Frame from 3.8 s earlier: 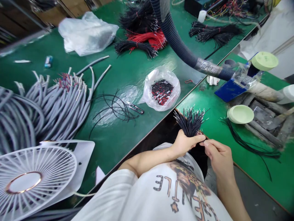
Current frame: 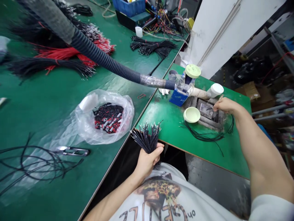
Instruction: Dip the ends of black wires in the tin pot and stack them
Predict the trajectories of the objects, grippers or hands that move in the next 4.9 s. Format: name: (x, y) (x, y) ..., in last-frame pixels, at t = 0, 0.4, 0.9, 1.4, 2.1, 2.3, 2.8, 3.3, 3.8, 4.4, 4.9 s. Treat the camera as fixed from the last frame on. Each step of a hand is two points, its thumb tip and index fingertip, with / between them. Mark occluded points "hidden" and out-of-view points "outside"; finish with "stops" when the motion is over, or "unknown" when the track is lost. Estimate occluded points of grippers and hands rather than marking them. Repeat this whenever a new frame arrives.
large bundle of black wires: (148, 139) (148, 139) (149, 143) (156, 146) (147, 148) (141, 147) (151, 146) (149, 145) (148, 144) stops
small bunch of black wires: (215, 107) (214, 109) (191, 127) hidden hidden hidden hidden hidden hidden hidden hidden
small bunch of black wires: hidden hidden hidden hidden (174, 144) (182, 145) (171, 149) (168, 148) (167, 151) (167, 150) (166, 147)
left hand: (163, 147)/(162, 147) (163, 146)/(162, 146) (165, 150)/(162, 150) (172, 159)/(162, 170) (160, 151)/(165, 159) (155, 147)/(161, 151) (167, 157)/(166, 158) (165, 154)/(163, 162) (165, 152)/(162, 159) (165, 150)/(164, 156) (165, 149)/(163, 157)
right hand: (214, 96)/(214, 98) (216, 104)/(219, 110) (193, 128)/(194, 131) (159, 155)/(164, 154) (170, 151)/(166, 152) (179, 153)/(175, 158) (170, 158)/(170, 162) (169, 158)/(169, 163) (168, 158)/(166, 160) (168, 155)/(167, 159) (167, 153)/(168, 160)

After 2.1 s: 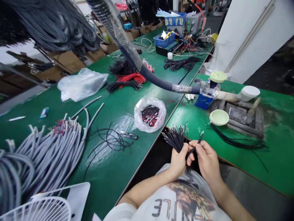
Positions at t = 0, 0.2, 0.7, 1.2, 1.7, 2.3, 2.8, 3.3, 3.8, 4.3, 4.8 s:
small bunch of black wires: (200, 139) (208, 139) (197, 145) (195, 144) (193, 147) (193, 146) (192, 143) (194, 142) (195, 142) (195, 143) (189, 145)
left hand: (188, 143)/(191, 153) (183, 139)/(188, 146) (194, 147)/(192, 151) (192, 144)/(190, 154) (192, 143)/(189, 152) (191, 142)/(190, 150) stops
right hand: (196, 144)/(193, 146) (205, 146)/(202, 151) (197, 153)/(197, 158) (196, 153)/(196, 159) (195, 153)/(192, 155) (195, 150)/(193, 154) (194, 148)/(194, 155) (195, 147)/(195, 155) (196, 147)/(197, 154) (196, 148)/(196, 154) (193, 146)/(194, 155)

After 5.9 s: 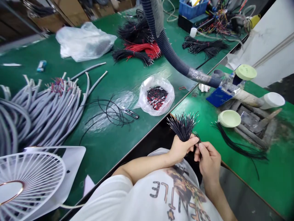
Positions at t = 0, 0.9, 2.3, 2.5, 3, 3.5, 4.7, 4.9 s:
large bundle of black wires: (183, 128) (183, 127) hidden (186, 118) stops
small bunch of black wires: (198, 139) (198, 137) (259, 128) (251, 122) (232, 118) (231, 119) (256, 120) (256, 120)
right hand: (199, 144)/(198, 151) (200, 142)/(198, 149) (262, 133)/(271, 141) (256, 122)/(262, 130) (237, 119)/(239, 124) (236, 119)/(236, 123) (258, 121)/(261, 125) (259, 120)/(262, 125)

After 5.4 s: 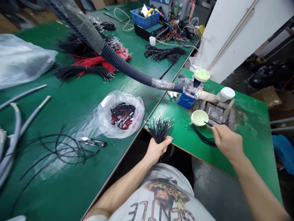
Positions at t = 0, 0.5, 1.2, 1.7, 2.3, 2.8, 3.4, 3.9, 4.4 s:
large bundle of black wires: (159, 131) (164, 144) (157, 145) (158, 147) (159, 140) stops
small bunch of black wires: (209, 125) (176, 144) hidden hidden hidden hidden hidden hidden hidden
small bunch of black wires: hidden hidden (174, 147) (179, 144) (182, 147) (177, 148) (173, 149) (174, 150) (173, 153)
left hand: (172, 138)/(172, 140) (176, 158)/(171, 162) (170, 153)/(172, 161) (172, 154)/(173, 162) (173, 150)/(174, 149) (172, 147)/(172, 151) (171, 147)/(171, 149) (172, 147)/(170, 150) (175, 149)/(167, 155)
right hand: (214, 128)/(215, 129) (172, 151)/(174, 154) (176, 149)/(173, 156) (176, 148)/(173, 153) (182, 156)/(178, 160) (177, 155)/(175, 162) (174, 156)/(174, 164) (174, 154)/(175, 166) (175, 156)/(173, 166)

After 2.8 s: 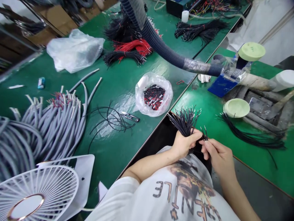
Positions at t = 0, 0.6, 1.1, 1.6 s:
left hand: (202, 133)/(200, 138) (202, 133)/(199, 136) (202, 133)/(198, 137) (205, 136)/(194, 141)

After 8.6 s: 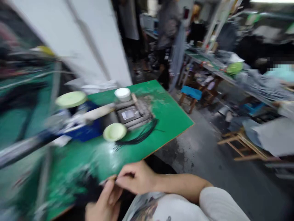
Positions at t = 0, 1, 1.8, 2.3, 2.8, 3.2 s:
right hand: (119, 182)/(122, 184) (120, 174)/(126, 178) stops

